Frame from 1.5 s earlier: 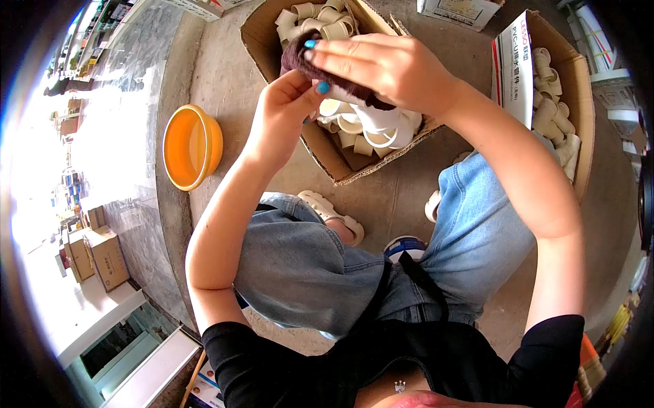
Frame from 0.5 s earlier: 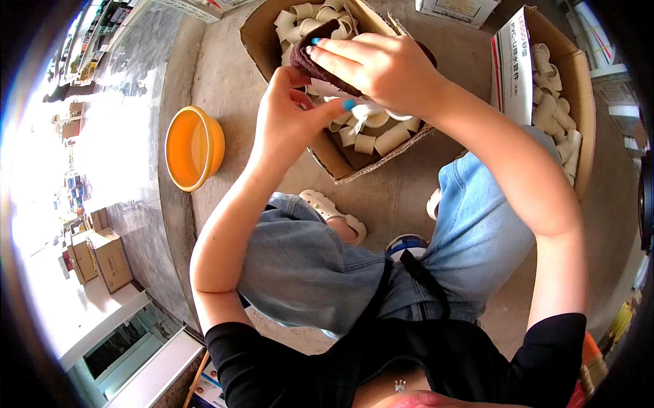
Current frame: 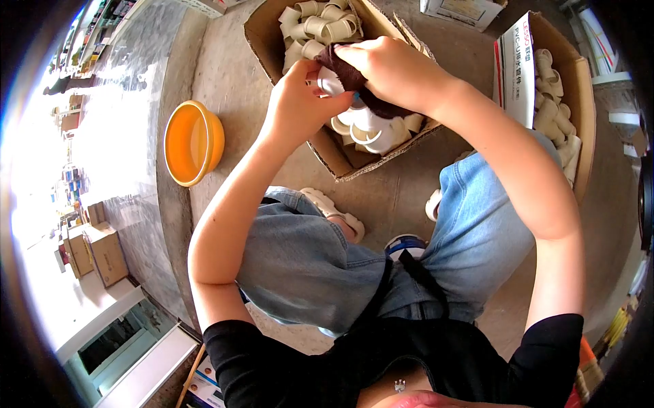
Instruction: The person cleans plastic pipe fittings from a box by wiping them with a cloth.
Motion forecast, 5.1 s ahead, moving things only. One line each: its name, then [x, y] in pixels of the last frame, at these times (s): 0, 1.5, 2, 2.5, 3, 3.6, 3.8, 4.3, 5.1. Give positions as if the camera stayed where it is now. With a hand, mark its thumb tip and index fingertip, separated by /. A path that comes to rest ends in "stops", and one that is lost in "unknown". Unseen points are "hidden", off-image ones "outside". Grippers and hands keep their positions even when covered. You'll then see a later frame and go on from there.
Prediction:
dark brown cloth: [349, 75] [384, 64] [346, 78] [348, 100] [386, 129] [358, 116] [349, 107] [384, 135] [387, 58]
bundle of white PVC pipe fittings: [362, 114] [326, 103] [308, 102] [319, 111] [318, 92] [322, 112] [317, 111] [325, 108] [330, 115]
left hand: [351, 96]/[325, 69] [279, 82]/[305, 49] [271, 64]/[298, 55] [276, 61]/[304, 65] [314, 109]/[301, 48] [280, 53]/[314, 69] [277, 49]/[307, 60] [296, 69]/[314, 67] [268, 65]/[311, 71]
right hand: [360, 68]/[339, 51] [365, 87]/[344, 60] [349, 99]/[326, 60] [350, 113]/[320, 72] [376, 100]/[348, 97] [355, 93]/[336, 92] [354, 93]/[335, 87] [374, 116]/[343, 104] [407, 70]/[378, 55]

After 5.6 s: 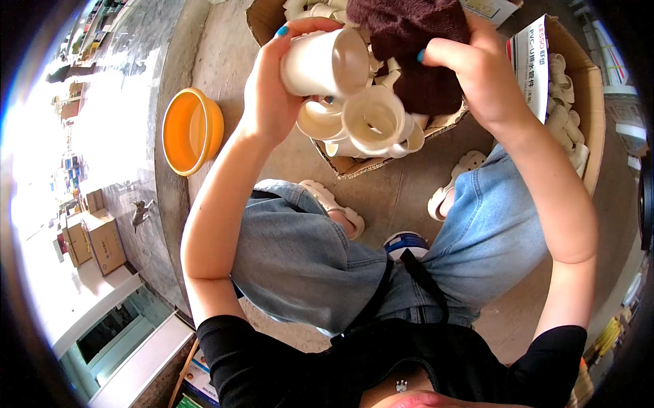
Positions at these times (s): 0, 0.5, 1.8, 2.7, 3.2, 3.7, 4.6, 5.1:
dark brown cloth: [414, 41] [347, 63] [402, 43] [427, 49] [329, 51] [354, 78] [364, 79] [328, 55]
bundle of white PVC pipe fittings: [349, 94] [343, 115] [352, 89] [364, 89] [353, 117] [330, 67] [381, 117] [369, 100]
left hand: [284, 33]/[329, 22] [298, 26]/[356, 31] [292, 30]/[309, 31] [341, 92]/[356, 67] [282, 32]/[354, 39] [301, 39]/[343, 44] [379, 102]/[338, 31] [297, 33]/[328, 31]
right hand: [426, 52]/[399, 20] [355, 90]/[334, 40] [362, 77]/[361, 28] [393, 3]/[394, 4] [337, 103]/[335, 42] [341, 119]/[365, 52] [363, 63]/[355, 85] [373, 57]/[354, 25]

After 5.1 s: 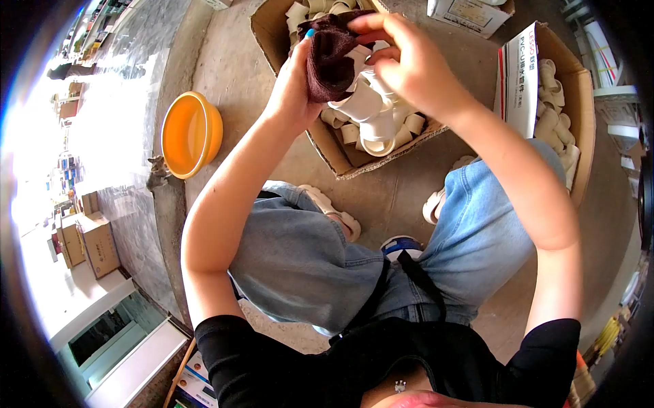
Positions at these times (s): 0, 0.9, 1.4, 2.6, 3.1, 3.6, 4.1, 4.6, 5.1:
dark brown cloth: [331, 59] [302, 73] [329, 75] [358, 90] [318, 60] [344, 75] [327, 89] [375, 99] [346, 86]
bundle of white PVC pipe fittings: [368, 100] [347, 90] [354, 90] [343, 123] [360, 82] [341, 123] [353, 89] [394, 101] [373, 80]
left hand: [305, 38]/[332, 37] [306, 45]/[318, 41] [321, 91]/[317, 36] [335, 81]/[362, 57] [330, 59]/[332, 42] [324, 83]/[340, 45] [334, 93]/[324, 73] [368, 109]/[385, 79] [357, 86]/[353, 70]
right hand: [372, 61]/[357, 33] [346, 92]/[339, 29] [360, 80]/[364, 35] [350, 96]/[372, 69] [356, 87]/[362, 29] [348, 95]/[351, 46] [356, 115]/[363, 68] [381, 116]/[379, 71] [372, 107]/[380, 55]

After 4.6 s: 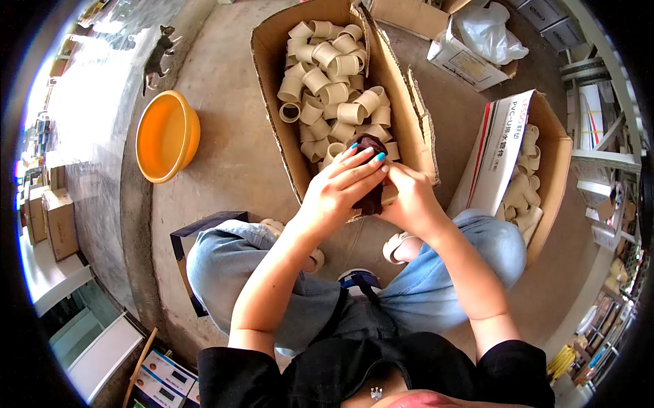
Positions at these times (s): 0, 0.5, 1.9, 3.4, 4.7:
dark brown cloth: [370, 184] [344, 162] [363, 192] [347, 163] [345, 158]
bundle of white PVC pipe fittings: [386, 188] [373, 169] [379, 184] [372, 175] [375, 168]
left hand: [360, 189]/[384, 169] [355, 166]/[354, 146] [355, 195]/[374, 173] [356, 175]/[350, 145] [359, 173]/[352, 132]
right hand: [371, 198]/[379, 155] [365, 193]/[387, 147] [364, 210]/[375, 169] [369, 201]/[389, 155] [370, 198]/[394, 152]

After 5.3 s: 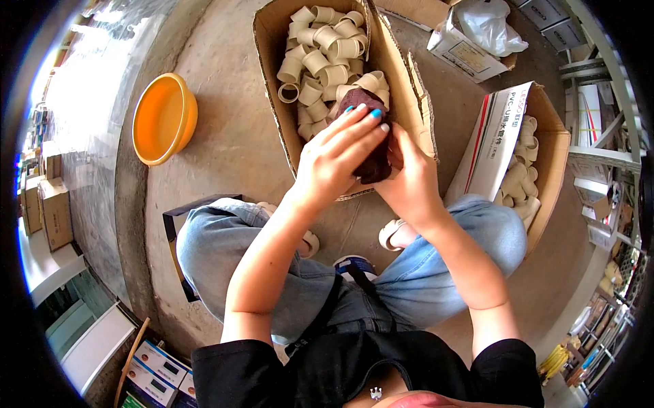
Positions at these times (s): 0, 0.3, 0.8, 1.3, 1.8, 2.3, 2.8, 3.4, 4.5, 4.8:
dark brown cloth: [372, 151] [344, 130] [351, 140] [356, 134] [366, 148] [353, 138] [350, 142] [336, 140] [341, 140] [348, 136]
bundle of white PVC pipe fittings: [386, 151] [375, 135] [375, 140] [382, 136] [387, 148] [378, 140] [374, 142] [366, 142] [374, 138] [374, 142]
left hand: [362, 156]/[382, 128] [357, 133]/[354, 108] [349, 148]/[351, 113] [360, 138]/[353, 103] [353, 148]/[368, 117] [356, 146]/[348, 110] [350, 154]/[355, 115] [351, 142]/[342, 111] [347, 123]/[360, 116] [351, 146]/[353, 114]

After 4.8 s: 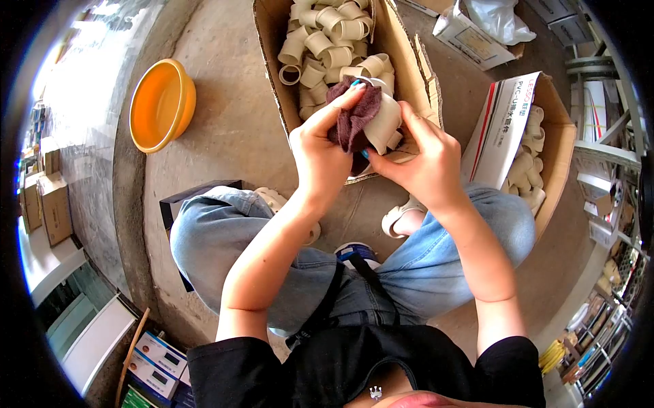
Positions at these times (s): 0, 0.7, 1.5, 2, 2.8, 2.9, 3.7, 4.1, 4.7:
dark brown cloth: [356, 114] [339, 126] [380, 126] [344, 129] [355, 111] [356, 109] [369, 108] [355, 113] [362, 123]
bundle of white PVC pipe fittings: [383, 120] [379, 128] [400, 131] [373, 123] [386, 119] [386, 117] [397, 116] [390, 115] [385, 121]
left hand: [358, 124]/[361, 90] [344, 107]/[365, 97] [370, 131]/[374, 96] [358, 129]/[353, 101] [369, 117]/[365, 85] [369, 119]/[369, 85] [376, 132]/[378, 74] [374, 151]/[371, 82] [354, 138]/[360, 93]
right hand: [376, 153]/[401, 101] [374, 156]/[403, 103] [383, 155]/[403, 103] [375, 153]/[394, 95] [374, 149]/[402, 99] [377, 145]/[402, 100] [384, 141]/[411, 92] [381, 142]/[406, 92] [366, 155]/[390, 97]

